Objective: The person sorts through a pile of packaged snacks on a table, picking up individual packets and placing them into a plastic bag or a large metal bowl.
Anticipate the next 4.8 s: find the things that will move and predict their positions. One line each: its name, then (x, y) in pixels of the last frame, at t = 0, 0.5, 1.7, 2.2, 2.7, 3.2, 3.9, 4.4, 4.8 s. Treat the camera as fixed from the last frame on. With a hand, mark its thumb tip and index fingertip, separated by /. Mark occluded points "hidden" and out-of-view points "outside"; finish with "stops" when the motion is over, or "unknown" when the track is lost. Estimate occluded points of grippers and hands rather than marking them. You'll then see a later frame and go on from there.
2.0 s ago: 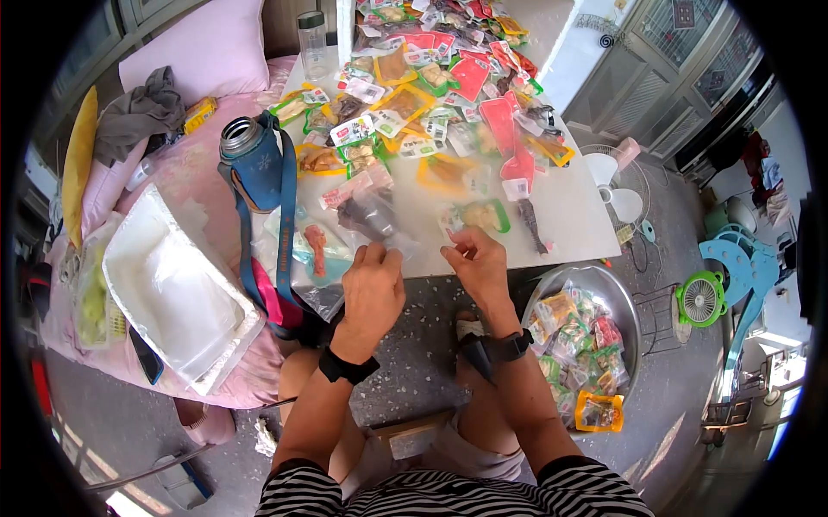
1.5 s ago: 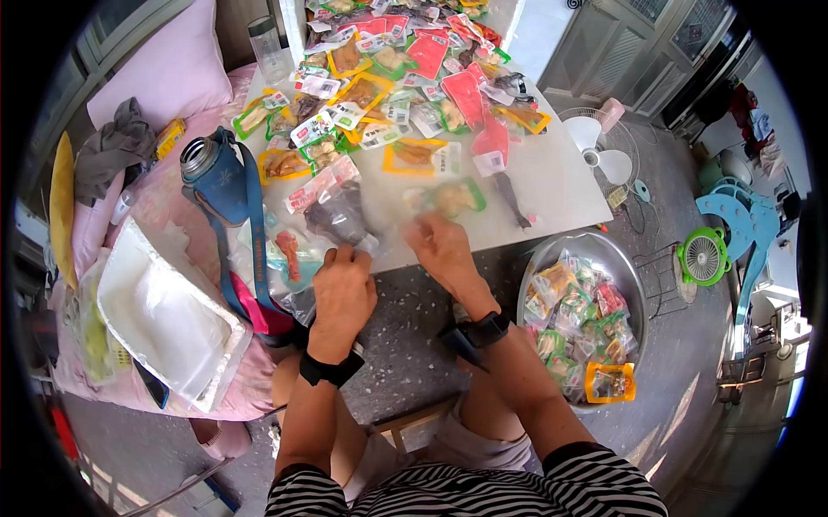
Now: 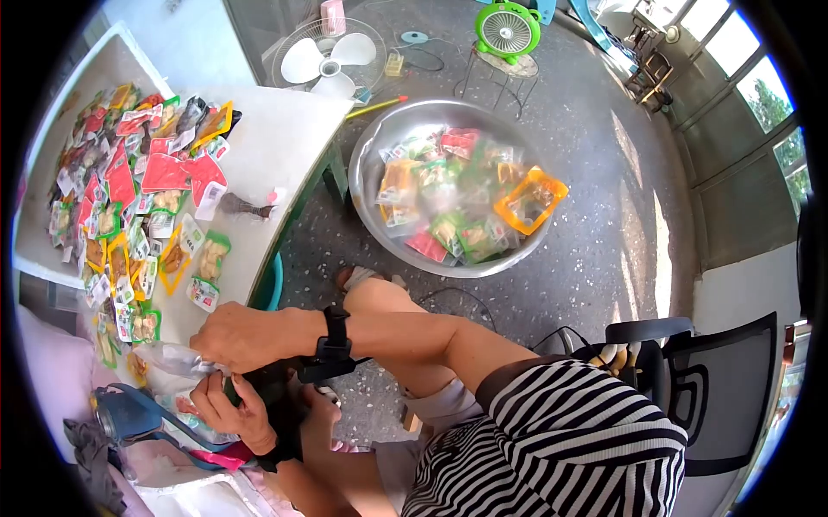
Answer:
clear plastic bag with dark snack packet: (171, 358) (365, 206) hidden hidden hidden hidden hidden hidden hidden
clear plastic bag: hidden hidden hidden hidden (211, 513) (152, 464) (174, 370) (161, 386) (182, 364)
left hand: (225, 373)/(214, 371) (218, 372)/(202, 367) (194, 406)/(188, 412) (198, 407)/(192, 413) outside (157, 457)/(164, 464) (207, 369)/(200, 368) (172, 403)/(165, 397) (199, 404)/(196, 409)
right hand: (221, 360)/(221, 350) (432, 184)/(421, 176) (147, 379)/(150, 380) (197, 334)/(201, 335) (205, 334)/(209, 336) (196, 356)/(201, 358) (188, 334)/(207, 336) (169, 323)/(182, 308) (173, 266)/(176, 298)

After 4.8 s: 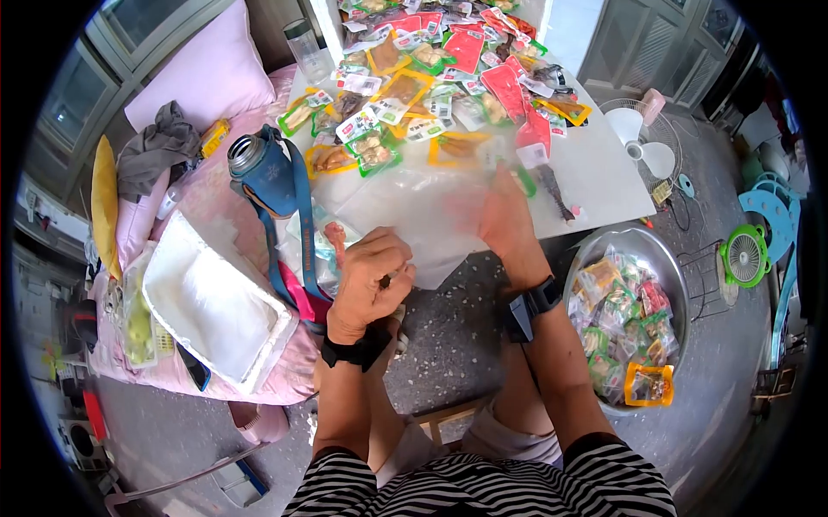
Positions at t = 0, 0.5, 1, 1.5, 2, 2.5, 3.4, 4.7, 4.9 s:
clear plastic bag: (420, 226) (400, 220) (406, 212) (402, 207) (402, 210) (403, 210) (397, 219) (402, 222) (395, 213)
green and white snack packet: (516, 181) (516, 181) (516, 181) (516, 181) (516, 181) (516, 181) (516, 181) (433, 242) (407, 222)
left hand: (405, 270)/(397, 270) (403, 236)/(396, 232) (441, 244)/(425, 243) (445, 243)/(428, 245) (434, 241)/(427, 246) (405, 224)/(401, 235) (390, 237)/(397, 224) (423, 242)/(425, 229) (416, 242)/(416, 231)
right hand: (497, 165)/(459, 180) (457, 210)/(451, 220) (473, 208)/(466, 217) (460, 207)/(451, 215) (441, 215)/(442, 221) (443, 226)/(453, 230) (515, 189)/(525, 192) (452, 230)/(446, 224) (444, 227)/(441, 216)

